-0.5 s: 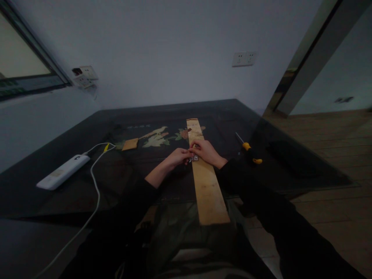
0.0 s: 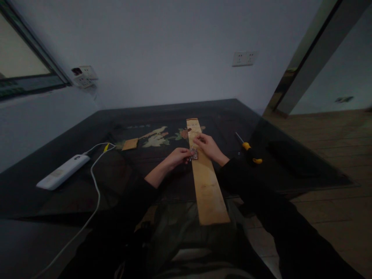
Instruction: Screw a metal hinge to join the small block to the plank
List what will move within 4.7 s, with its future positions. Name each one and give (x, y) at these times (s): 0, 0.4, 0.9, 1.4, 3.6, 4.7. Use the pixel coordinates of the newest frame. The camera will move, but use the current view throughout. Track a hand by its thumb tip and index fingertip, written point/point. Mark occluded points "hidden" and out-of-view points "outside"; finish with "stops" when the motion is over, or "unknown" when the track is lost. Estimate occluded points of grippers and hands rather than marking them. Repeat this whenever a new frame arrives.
left hand: (196, 153)/(193, 157) (198, 153)/(196, 157) (196, 154)/(195, 158) (198, 154)/(194, 160) (129, 158)/(130, 154) (133, 152)/(135, 150)
right hand: (193, 140)/(195, 143) (198, 137)/(198, 140) (194, 146)/(197, 148) (197, 157)/(196, 156) (133, 161)/(131, 162) (191, 152)/(188, 149)

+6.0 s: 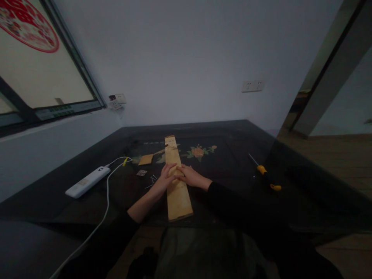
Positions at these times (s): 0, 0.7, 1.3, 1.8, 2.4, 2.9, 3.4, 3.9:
yellow and black screwdriver: (264, 173) (264, 173) (264, 172) (241, 172) (163, 148) (149, 159) (148, 155) (139, 156)
left hand: (176, 175)/(176, 165) (185, 187)/(186, 180) (183, 186)/(187, 178) (192, 180)/(191, 169) (169, 148)/(171, 151) (152, 158)/(151, 159) (150, 155)/(148, 158) (141, 157)/(140, 155)
right hand: (177, 177)/(176, 170) (228, 178)/(222, 172) (264, 180)/(261, 172) (245, 181)/(237, 173) (192, 167)/(191, 151) (201, 170)/(197, 166) (201, 171)/(197, 166) (200, 173)/(196, 171)

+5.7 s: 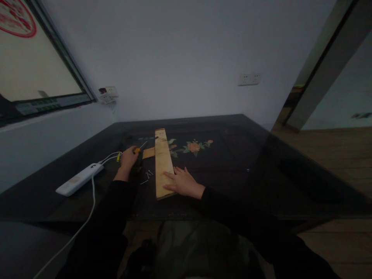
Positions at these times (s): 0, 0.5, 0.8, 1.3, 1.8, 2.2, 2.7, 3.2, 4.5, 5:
left hand: (139, 152)/(137, 147) (176, 139)/(179, 133) (204, 158)/(208, 152) (205, 163)/(217, 165) (208, 160)/(217, 159) (207, 162)/(214, 158) (208, 164)/(215, 160) (206, 164)/(214, 166) (208, 166)/(213, 169) (206, 165)/(211, 173)
right hand: (163, 188)/(164, 173) (193, 153)/(190, 142) (198, 163)/(194, 145) (190, 172)/(185, 175) stops

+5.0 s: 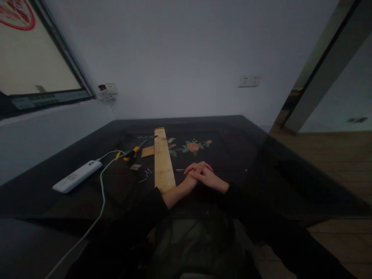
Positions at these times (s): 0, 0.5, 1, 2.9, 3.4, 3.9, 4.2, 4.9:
long wooden plank: (163, 159) (163, 159) (163, 159) (163, 159) (170, 160) (198, 163) (206, 164) (208, 166)
left hand: (205, 165)/(210, 173) (205, 165)/(210, 172) (207, 166)/(214, 165) (156, 150)/(160, 150) (164, 151)/(168, 148) (194, 152)/(198, 151) (202, 154)/(206, 152) (205, 156)/(207, 155)

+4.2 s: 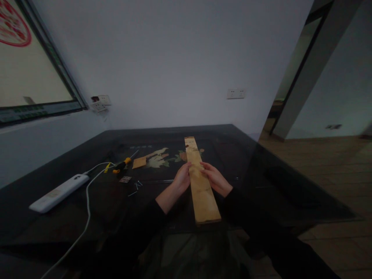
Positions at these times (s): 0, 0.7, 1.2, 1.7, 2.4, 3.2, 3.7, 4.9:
yellow and black screwdriver: (125, 163) (125, 163) (125, 163) (125, 163) (124, 163) (138, 152) (192, 155) (217, 167)
small wooden block: (139, 163) (139, 163) (139, 163) (139, 163) (139, 163) (139, 163) (139, 163) (149, 160)
left hand: (193, 164)/(196, 162) (196, 166)/(198, 164) (195, 169)/(194, 164) (192, 169)/(190, 162) (125, 165)/(127, 158) (138, 157)/(137, 151) (189, 166)/(184, 155) unknown
right hand: (200, 171)/(199, 163) (200, 174)/(199, 167) (200, 174)/(199, 167) (200, 174)/(199, 166) (199, 172)/(198, 167) (195, 165)/(194, 160) (189, 155)/(190, 154) (215, 167)/(216, 165)

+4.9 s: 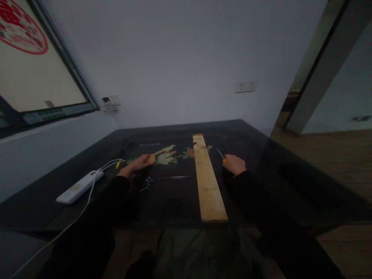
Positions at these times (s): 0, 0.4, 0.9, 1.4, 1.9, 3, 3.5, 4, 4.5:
small wooden block: (158, 157) (161, 156) (183, 154) (180, 154) stops
metal hinge: (135, 176) (135, 176) (135, 176) (135, 176) (139, 175) (169, 170) (180, 168) stops
bunch of silver screws: (146, 183) (146, 183) (146, 183) (146, 183) (146, 185) hidden (186, 183) stops
right hand: (224, 164)/(225, 161) (224, 164)/(225, 161) (223, 167)/(225, 161) (216, 160)/(217, 154) (153, 193)/(145, 181) (172, 180)/(170, 182) (188, 169)/(185, 168) (195, 165)/(193, 167) (193, 166)/(190, 167)

